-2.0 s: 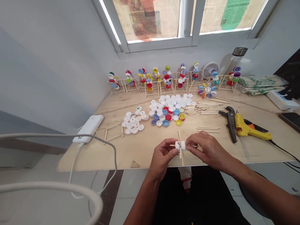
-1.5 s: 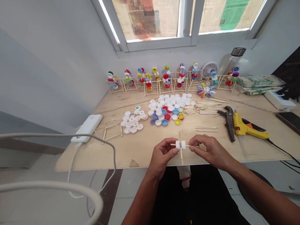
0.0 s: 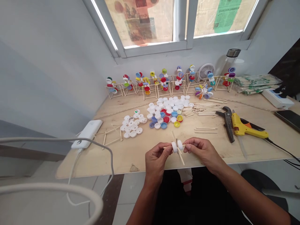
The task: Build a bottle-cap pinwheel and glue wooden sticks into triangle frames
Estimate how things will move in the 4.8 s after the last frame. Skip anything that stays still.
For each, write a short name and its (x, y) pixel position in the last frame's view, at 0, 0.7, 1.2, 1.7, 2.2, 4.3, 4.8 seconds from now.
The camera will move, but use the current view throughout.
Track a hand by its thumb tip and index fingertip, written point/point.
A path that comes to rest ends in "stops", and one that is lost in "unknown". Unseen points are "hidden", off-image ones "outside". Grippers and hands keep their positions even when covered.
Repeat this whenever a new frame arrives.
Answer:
white bottle-cap hub with wooden spokes: (177, 146) (172, 143) (170, 140) (162, 138) (153, 140) (150, 141) (150, 141)
thin wooden axle stick: (180, 146) (175, 142) (173, 139) (165, 138) (156, 140) hidden hidden
left hand: (172, 146)/(173, 147) (164, 138)/(162, 158) (164, 140)/(165, 144) (155, 143)/(157, 141) (143, 143)/(146, 140) (189, 149)/(184, 121) (147, 138)/(147, 131)
right hand: (185, 145)/(183, 146) (181, 140)/(179, 141) (178, 139)/(177, 139) (169, 139)/(167, 139) (161, 141)/(157, 141) unknown

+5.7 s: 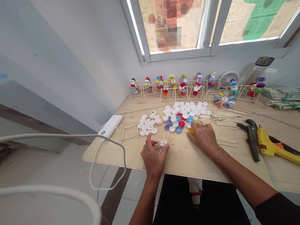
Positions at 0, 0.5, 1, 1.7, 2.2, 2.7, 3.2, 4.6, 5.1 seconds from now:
white bottle-cap hub with wooden spokes: (164, 142) (160, 140) (166, 143) (166, 141) (172, 144) (183, 151) (187, 150) (181, 148) (181, 146)
thin wooden axle stick: hidden hidden (172, 147) (207, 137) (221, 132) (228, 133) stops
left hand: (166, 144)/(151, 133) (161, 142)/(147, 132) (165, 144)/(152, 134) (163, 141)/(160, 136) (169, 143)/(167, 138) (178, 147)/(179, 144) (175, 148)/(181, 145) (182, 150)/(180, 146) (182, 149)/(178, 143)
right hand: (189, 132)/(193, 130) (191, 132)/(190, 129) (172, 148)/(171, 149) (219, 140)/(218, 143) (231, 132)/(230, 134) (194, 150)/(189, 138) (188, 151)/(188, 134) (188, 149)/(186, 144) (205, 132)/(202, 128)

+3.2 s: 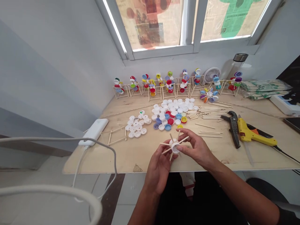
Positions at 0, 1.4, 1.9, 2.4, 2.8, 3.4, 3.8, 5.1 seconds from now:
white bottle-cap hub with wooden spokes: (174, 146) (169, 145) (169, 144) (167, 144) (167, 144) (167, 144) (167, 144) (167, 141)
yellow hot glue gun: (249, 134) (249, 134) (249, 134) (249, 134) (249, 134) (249, 134) (246, 131) (253, 125)
yellow bottle cap: (184, 119) (184, 119) (184, 119) (183, 120) (184, 121) (186, 130) stops
left hand: (164, 146)/(169, 142) (170, 147)/(168, 143) (171, 146)/(167, 141) stops
right hand: (176, 147)/(176, 131) (176, 145)/(174, 141) (193, 126)/(190, 123) (183, 123)/(183, 120) (184, 124)/(186, 122) (187, 133)/(187, 129) (240, 136)/(238, 128) (249, 133)/(252, 132)

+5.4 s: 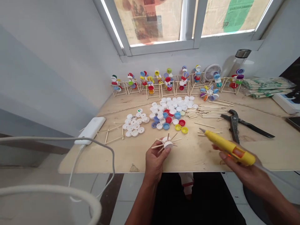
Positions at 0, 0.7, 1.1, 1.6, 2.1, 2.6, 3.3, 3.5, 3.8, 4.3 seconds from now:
yellow hot glue gun: (242, 134) (204, 160) (200, 160) (198, 159) (199, 160) (199, 158) (200, 158) (197, 160) (207, 161) (245, 133)

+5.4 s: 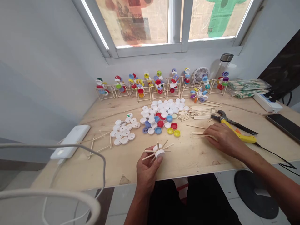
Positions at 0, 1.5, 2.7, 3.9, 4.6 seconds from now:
white bottle-cap hub with wooden spokes: (159, 151) (160, 150) (162, 152) (162, 153) (166, 156)
yellow bottle cap: (177, 133) (175, 146) (173, 148) (175, 150) (180, 156)
left hand: (162, 156)/(157, 148) (161, 156)/(158, 148) (163, 157)/(161, 149) (165, 159)/(162, 150) (167, 164)/(163, 149)
right hand: (207, 136)/(205, 136) (176, 151)/(172, 144) (174, 153)/(170, 146) (173, 155)/(170, 149) (169, 160)/(166, 149)

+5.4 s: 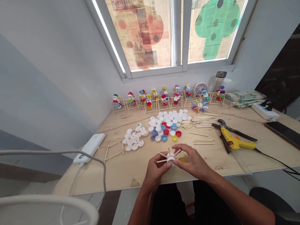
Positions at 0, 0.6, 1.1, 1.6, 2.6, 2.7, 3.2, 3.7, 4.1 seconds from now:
white bottle-cap hub with wooden spokes: (171, 158) (161, 151) (162, 152) (161, 151) (161, 151) (161, 151) (161, 151) (162, 151) (167, 149)
yellow bottle cap: (182, 160) (172, 150) (172, 150) (172, 150) (171, 150) (171, 150) (171, 150) (172, 150) (177, 148)
red bottle cap: (166, 132) (166, 132) (166, 132) (166, 131) (180, 135) (181, 141) stops
left hand: (172, 164)/(170, 155) (161, 154)/(159, 147) (161, 154)/(159, 148) (160, 153)/(158, 147) (160, 153)/(159, 149) (160, 153)/(158, 148) (160, 153)/(158, 148) (161, 153)/(159, 150) (166, 152)/(163, 147)
right hand: (174, 161)/(172, 148) (179, 138)/(177, 136) (176, 137)/(176, 138) (170, 134)/(168, 131) (181, 137)/(182, 135) (183, 142)/(183, 139) (185, 143)/(184, 140) (205, 138)/(203, 137) (196, 142)/(194, 140)

